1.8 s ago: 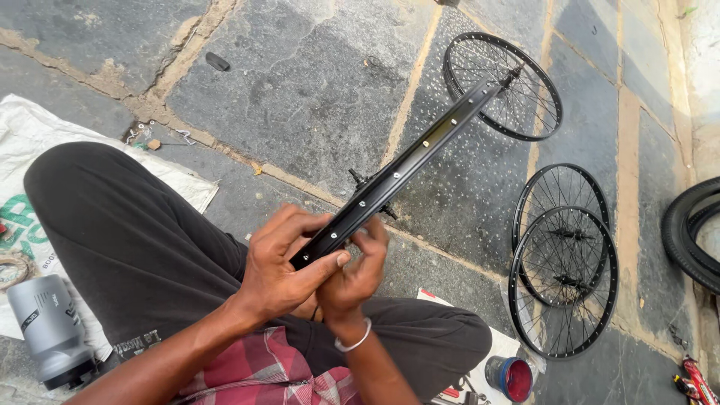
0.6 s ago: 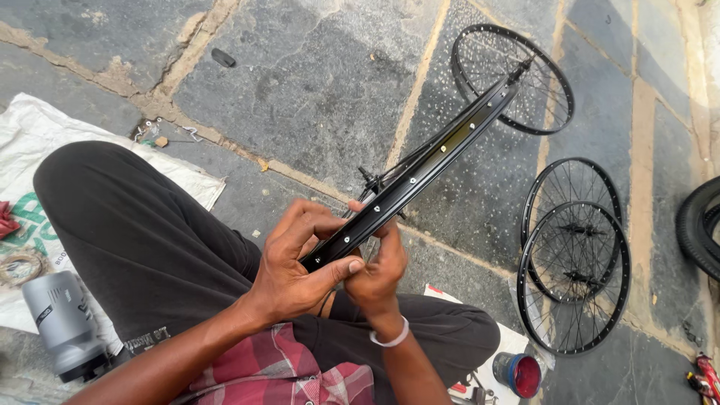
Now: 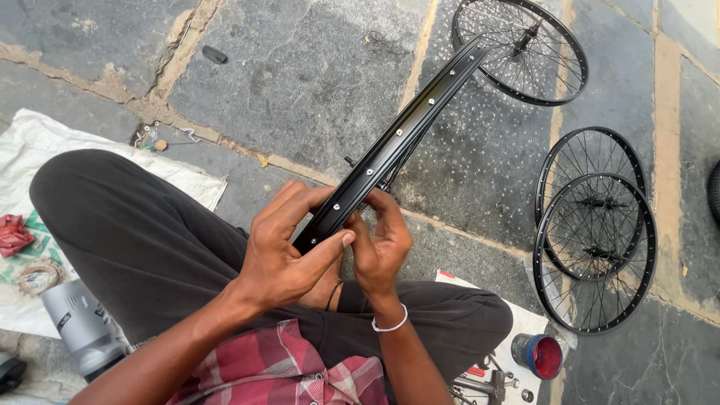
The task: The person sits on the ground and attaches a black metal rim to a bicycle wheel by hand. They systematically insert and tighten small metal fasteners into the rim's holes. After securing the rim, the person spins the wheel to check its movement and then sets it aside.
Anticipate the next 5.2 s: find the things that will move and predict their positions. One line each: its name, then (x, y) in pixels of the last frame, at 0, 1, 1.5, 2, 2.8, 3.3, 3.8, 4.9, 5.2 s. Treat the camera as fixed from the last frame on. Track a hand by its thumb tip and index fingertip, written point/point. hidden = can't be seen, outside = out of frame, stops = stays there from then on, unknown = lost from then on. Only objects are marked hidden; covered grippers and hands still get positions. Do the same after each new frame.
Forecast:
black spoked bicycle wheel: (388, 152) (384, 152) (389, 152) (388, 150) (384, 159) (384, 158) (395, 158) (403, 155) (394, 153)
left hand: (345, 236)/(340, 196) (343, 232)/(322, 204) (346, 235)/(326, 204) (345, 234)/(330, 185) (339, 245)/(321, 209) (338, 248)/(325, 203) (343, 249)/(342, 205) (358, 241)/(343, 189) (353, 241)/(344, 195)
right hand: (352, 215)/(358, 197) (345, 226)/(327, 188) (336, 224)/(332, 191) (331, 224)/(348, 203) (342, 241)/(334, 197) (334, 227)/(341, 201) (334, 242)/(348, 226) (366, 220)/(385, 195) (361, 235)/(360, 190)

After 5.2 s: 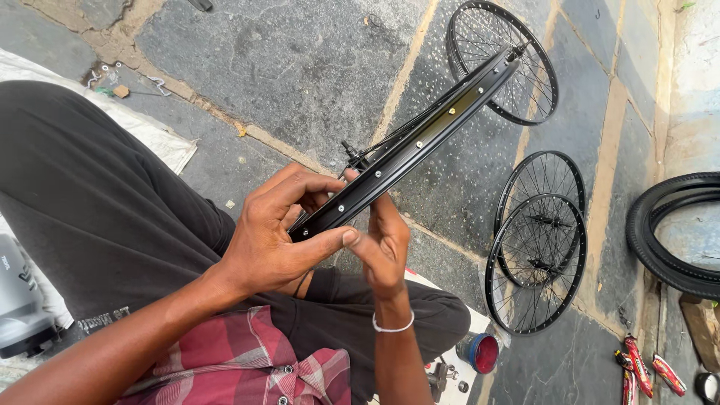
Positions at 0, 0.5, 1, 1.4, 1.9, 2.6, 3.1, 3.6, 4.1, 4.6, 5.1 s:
small metal spoke key: hidden hidden (369, 220) hidden hidden hidden hidden hidden (339, 202) hidden hidden
left hand: (348, 235)/(346, 184) (346, 239)/(342, 196) (356, 235)/(354, 185) (353, 233)/(354, 186) (355, 241)/(351, 195) (341, 242)/(328, 191) (349, 242)/(334, 193) (349, 247)/(347, 188) (350, 243)/(332, 191) (360, 220)/(350, 170) (354, 235)/(344, 193)
right hand: (355, 229)/(357, 181) (339, 232)/(343, 184) (343, 199)/(357, 178) (358, 204)/(363, 191) (351, 219)/(358, 193) (315, 227)/(343, 206) (335, 212)/(358, 194) (345, 229)/(361, 199) (334, 212)/(357, 199) (351, 227)/(362, 209) (356, 233)/(357, 184)

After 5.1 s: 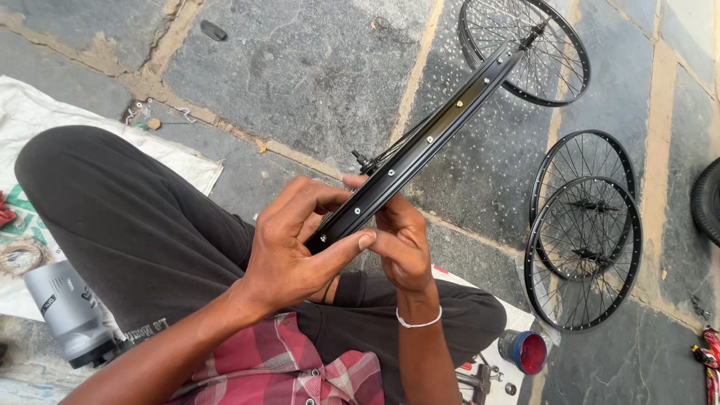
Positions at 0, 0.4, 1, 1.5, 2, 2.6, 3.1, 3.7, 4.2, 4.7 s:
black spoked bicycle wheel: (411, 155) (421, 154) (428, 151) (428, 152) (426, 157) (427, 155) (425, 153) (423, 152) (428, 146) (428, 146)
left hand: (366, 234)/(353, 192) (373, 242)/(377, 199) (376, 241)/(375, 189) (380, 243)/(373, 195) (381, 249)/(380, 197) (379, 244)/(365, 212) (377, 241)/(361, 209) (381, 242)/(362, 194) (387, 247)/(389, 196) (389, 231)/(384, 180)
right hand: (370, 231)/(369, 181) (365, 235)/(381, 215) (367, 228)/(388, 201) (358, 221)/(384, 206) (376, 242)/(394, 208) (386, 235)/(369, 187) (371, 243)/(363, 194) (383, 224)/(398, 207) (395, 246)/(407, 201) (390, 224)/(390, 201)

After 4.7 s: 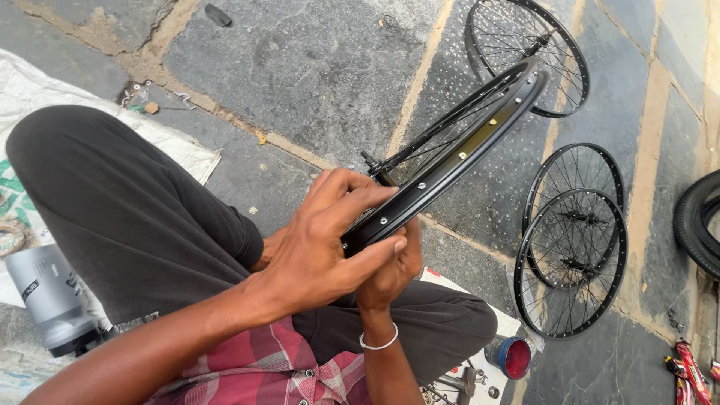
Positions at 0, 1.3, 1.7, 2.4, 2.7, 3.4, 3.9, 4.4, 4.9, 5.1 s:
black spoked bicycle wheel: (436, 158) (420, 159) (430, 163) (426, 165) (424, 163) (422, 167) (415, 159) (425, 175) (437, 173) (427, 161)
left hand: (396, 241)/(393, 189) (368, 242)/(365, 192) (370, 249)/(366, 194) (373, 247)/(359, 192) (373, 245)/(373, 187) (368, 244)/(352, 207) (364, 240)/(347, 193) (373, 260)/(368, 215) (386, 263)/(383, 207) (375, 258)/(365, 195)
right hand: (393, 233)/(393, 209) (368, 221)/(381, 189) (348, 236)/(368, 219) (355, 220)/(380, 210) (351, 239)/(368, 216) (368, 244)/(367, 194) (365, 217)/(374, 201) (362, 248)/(356, 195) (362, 219)/(380, 206) (369, 223)/(381, 199)

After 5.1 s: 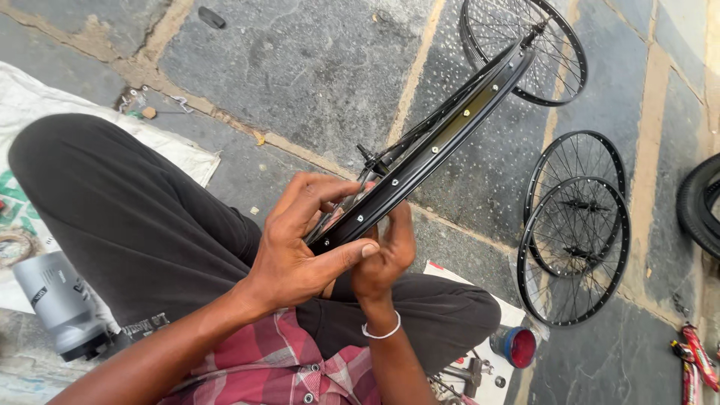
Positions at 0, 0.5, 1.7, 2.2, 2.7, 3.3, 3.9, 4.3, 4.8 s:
black spoked bicycle wheel: (419, 152) (421, 156) (421, 161) (423, 158) (427, 159) (428, 170) (439, 170) (429, 170) (426, 159)
left hand: (370, 248)/(358, 186) (373, 252)/(363, 200) (374, 248)/(365, 200) (376, 252)/(364, 207) (372, 250)/(363, 208) (378, 251)/(378, 202) (394, 226)/(397, 189) (365, 253)/(356, 207) (363, 249)/(355, 201)
right hand: (365, 216)/(376, 192) (363, 236)/(369, 192) (373, 244)/(376, 193) (369, 240)/(364, 199) (357, 240)/(358, 200) (362, 216)/(377, 199) (387, 225)/(398, 206) (366, 247)/(367, 206) (353, 239)/(372, 218)

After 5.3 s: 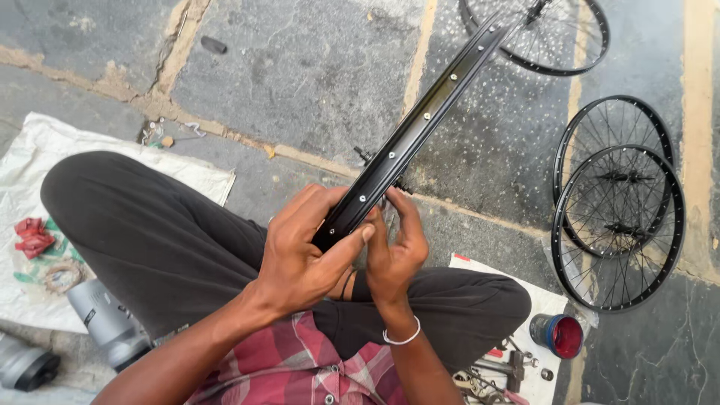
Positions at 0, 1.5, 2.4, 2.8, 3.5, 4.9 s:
black spoked bicycle wheel: (405, 141) (393, 134) (390, 130) (399, 125) stops
left hand: (365, 226)/(356, 191) (351, 229)/(339, 186) (361, 192)/(351, 160) (352, 222)/(329, 186) (350, 225)/(345, 184) (359, 214)/(339, 162)
right hand: (371, 213)/(388, 190) (335, 223)/(351, 209) (360, 201)/(359, 190) (354, 220)/(343, 174) (345, 208)/(355, 190) (351, 202)/(351, 183)

